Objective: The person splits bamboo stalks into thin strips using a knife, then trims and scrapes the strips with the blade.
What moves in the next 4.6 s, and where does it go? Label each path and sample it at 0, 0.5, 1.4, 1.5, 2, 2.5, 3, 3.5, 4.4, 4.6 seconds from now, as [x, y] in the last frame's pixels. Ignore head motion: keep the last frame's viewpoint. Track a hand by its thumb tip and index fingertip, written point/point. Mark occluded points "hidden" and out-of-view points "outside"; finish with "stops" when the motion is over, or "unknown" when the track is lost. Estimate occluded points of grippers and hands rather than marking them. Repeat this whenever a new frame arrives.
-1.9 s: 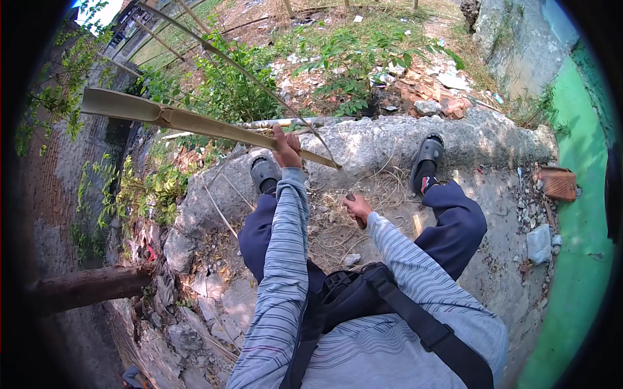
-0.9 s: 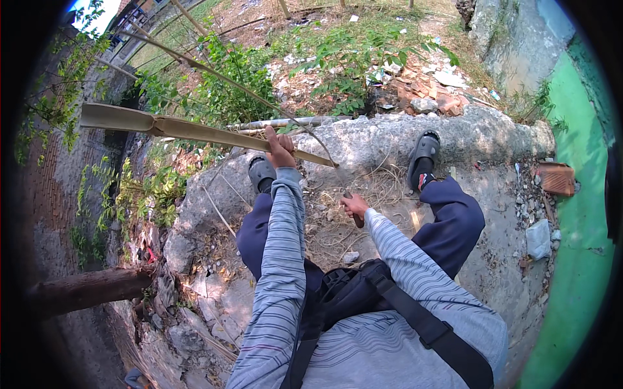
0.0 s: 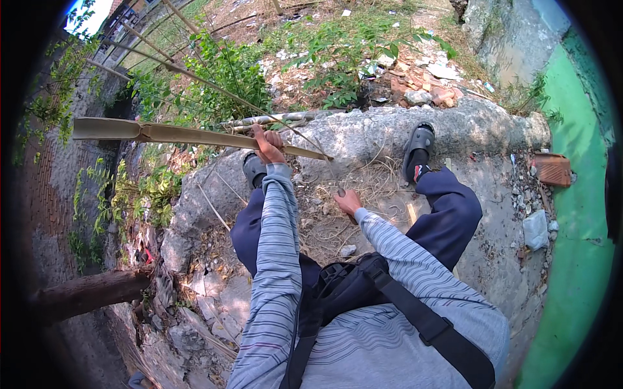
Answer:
long knife with wooden handle: [336, 180] [337, 182] [343, 185] [341, 188] [343, 183] [343, 183] [341, 187] [352, 187] [367, 186] [366, 185]
wide split bamboo stalk: [229, 140] [227, 140] [234, 135] [229, 136] [231, 139] [233, 133] [227, 141] [238, 127] [197, 191] [139, 264]
thin bamboo strip: [226, 93] [222, 108] [230, 101] [229, 94] [228, 96] [324, 74] [229, 101] [425, 120] [384, 143] [384, 143]
left hand: [251, 126]/[265, 146] [248, 126]/[263, 146] [256, 122]/[268, 143] [255, 122]/[266, 143] [254, 124]/[266, 147] [260, 121]/[269, 142] [248, 129]/[262, 150] [265, 117]/[274, 139] [210, 167]/[235, 185] [127, 242]/[159, 249]
right hand: [336, 194]/[341, 198] [338, 198]/[344, 200] [342, 202]/[345, 204] [340, 203]/[343, 203] [346, 199]/[353, 201] [348, 199]/[355, 202] [346, 202]/[353, 204] [351, 203]/[355, 206] [367, 206]/[371, 211] [368, 205]/[372, 208]

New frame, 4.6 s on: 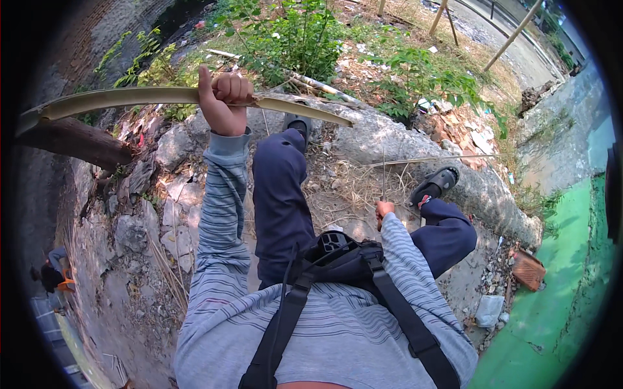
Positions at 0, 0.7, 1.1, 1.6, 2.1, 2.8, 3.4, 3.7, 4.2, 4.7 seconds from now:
long knife with wooden handle: [383, 185] [381, 196] [373, 189] [388, 171] [404, 161] [401, 156] [420, 118] [407, 91] [456, 105] [409, 96]
wide split bamboo stalk: [190, 95] [150, 150] [244, 175] [289, 128] stops
thin bamboo strip: [430, 159] [430, 159] [430, 159] [430, 159] [430, 159] [432, 154] [393, 133] [395, 151] [394, 164] [424, 143]
left hand: [196, 70]/[217, 99] [158, 138]/[164, 161] [248, 182]/[249, 194] [266, 196]/[253, 193] [263, 201]/[255, 196] [254, 194]/[247, 189] [359, 157]/[365, 124] [365, 149]/[370, 135] [292, 68]/[277, 32] [391, 53]/[390, 31]
right hand: [375, 202]/[376, 207] [376, 207]/[377, 214] [368, 207]/[376, 210] [379, 194]/[383, 201] [383, 174]/[385, 169] [377, 172]/[378, 170] [390, 142]/[390, 140] [382, 143]/[376, 137] [417, 162]/[412, 150] [379, 155]/[378, 144]

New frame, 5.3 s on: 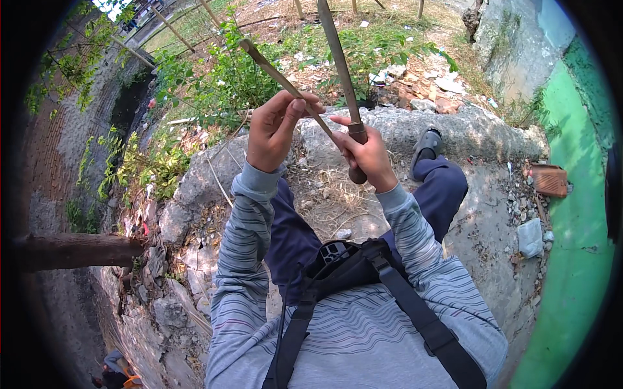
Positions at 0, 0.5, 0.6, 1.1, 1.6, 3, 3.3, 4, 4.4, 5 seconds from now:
long knife with wooden handle: [346, 83] [340, 138] [333, 143] [332, 143] [330, 145] [320, 154] [318, 150] [318, 147] [316, 150] [310, 154]
thin bamboo strip: [310, 109] [286, 115] [282, 110] [287, 110] [301, 112] [281, 138] [287, 138] [282, 141] [277, 143] [271, 150]
left hand: [302, 104]/[312, 94] [256, 96]/[278, 90] [249, 96]/[274, 93] [269, 94]/[287, 104] [274, 90]/[293, 102] [233, 125]/[259, 146] [237, 126]/[263, 148] [245, 131]/[266, 153] [244, 134]/[265, 158] [243, 138]/[264, 162]
right hand: [338, 136]/[334, 130] [349, 192]/[348, 192] [345, 197]/[344, 196] [343, 196]/[342, 193] [338, 197]/[340, 193] [335, 201]/[339, 200] [333, 198]/[338, 196] [333, 193]/[338, 191] [330, 189]/[335, 186] [325, 192]/[332, 190]

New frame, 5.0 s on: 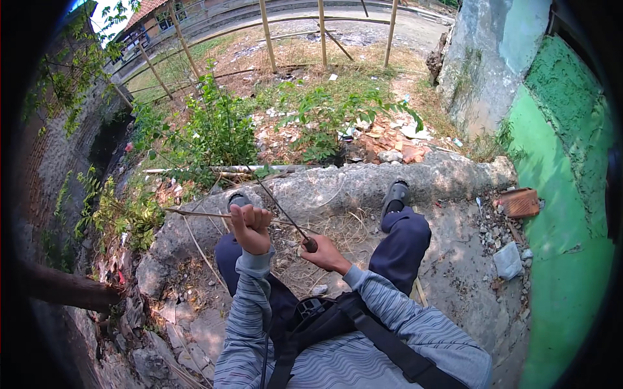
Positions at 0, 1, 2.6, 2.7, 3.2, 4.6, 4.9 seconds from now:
long knife with wooden handle: [286, 216] [325, 235] [316, 223] [320, 225] [345, 245] [324, 200] [323, 199]
thin bamboo strip: [253, 219] [252, 209] [257, 209] [258, 208] [263, 202] [245, 181] [245, 183]
left hand: [226, 206]/[245, 228] [217, 193]/[239, 215] [299, 218]/[300, 217] [299, 218]/[301, 217] [302, 215]/[303, 212] [281, 183]/[283, 178] [279, 183]/[280, 180]
right hand: [302, 252]/[308, 249] [319, 255]/[324, 254] [324, 253]/[329, 256] [327, 254]/[332, 257] [340, 266]/[345, 266] [329, 216]/[330, 225] [328, 217]/[328, 226]

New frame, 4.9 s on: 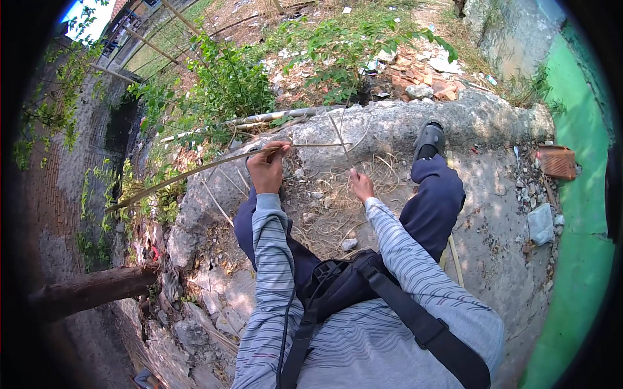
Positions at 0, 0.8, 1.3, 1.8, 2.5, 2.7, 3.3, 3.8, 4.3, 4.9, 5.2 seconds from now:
long knife with wooden handle: [345, 149] [339, 154] [339, 154] [358, 159] [364, 167] [370, 165] [366, 187] [373, 191] [374, 190] [372, 195] [375, 197]
thin bamboo strip: [245, 155] [242, 151] [242, 137] [246, 151] [239, 157] [207, 185] [206, 271] [222, 320] [250, 335] [203, 360] [203, 360]
left hand: [286, 147]/[286, 144] [283, 146]/[280, 144] [286, 142]/[284, 142] [287, 142]/[284, 140] [279, 148]/[277, 147] [232, 167]/[230, 164] [202, 296]/[196, 293] [233, 338]/[232, 333] [261, 355]/[262, 350] [279, 307]/[282, 311] [313, 271]/[309, 273]
right hand: [351, 170]/[353, 178] [346, 175]/[348, 184] [350, 174]/[354, 179] [359, 175]/[362, 181] [364, 191]/[370, 193] [368, 190]/[374, 192] [369, 195]/[376, 199] [368, 200]/[376, 198] [371, 197]/[380, 198] [370, 202]/[380, 203] [373, 207]/[381, 205]

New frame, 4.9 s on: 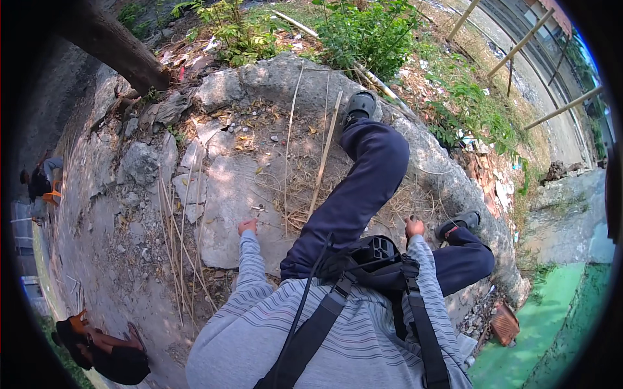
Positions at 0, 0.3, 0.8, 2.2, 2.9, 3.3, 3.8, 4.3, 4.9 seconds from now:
long knife with wooden handle: [412, 214] [415, 217] [411, 221] [517, 165] [502, 175] [492, 167] [534, 163] [567, 156] [560, 152]
wide split bamboo stalk: [324, 159] [324, 159] [325, 155] [487, 150] [426, 138] [434, 123] [460, 121] [475, 139] [473, 141]
left hand: [254, 216]/[251, 221] [312, 217]/[306, 215] [306, 216]/[304, 214] [443, 157]/[438, 150] [394, 178]/[334, 105] [432, 82]/[434, 78] [519, 108]/[522, 107] [538, 134]/[538, 134] [529, 129]/[530, 130]
right hand: [406, 216]/[409, 224] [408, 222]/[411, 226] [407, 227]/[410, 231] [487, 161]/[486, 169] [473, 157]/[475, 169] [462, 158]/[464, 168] [516, 208]/[496, 209] [549, 236]/[518, 233] [543, 227]/[513, 225]

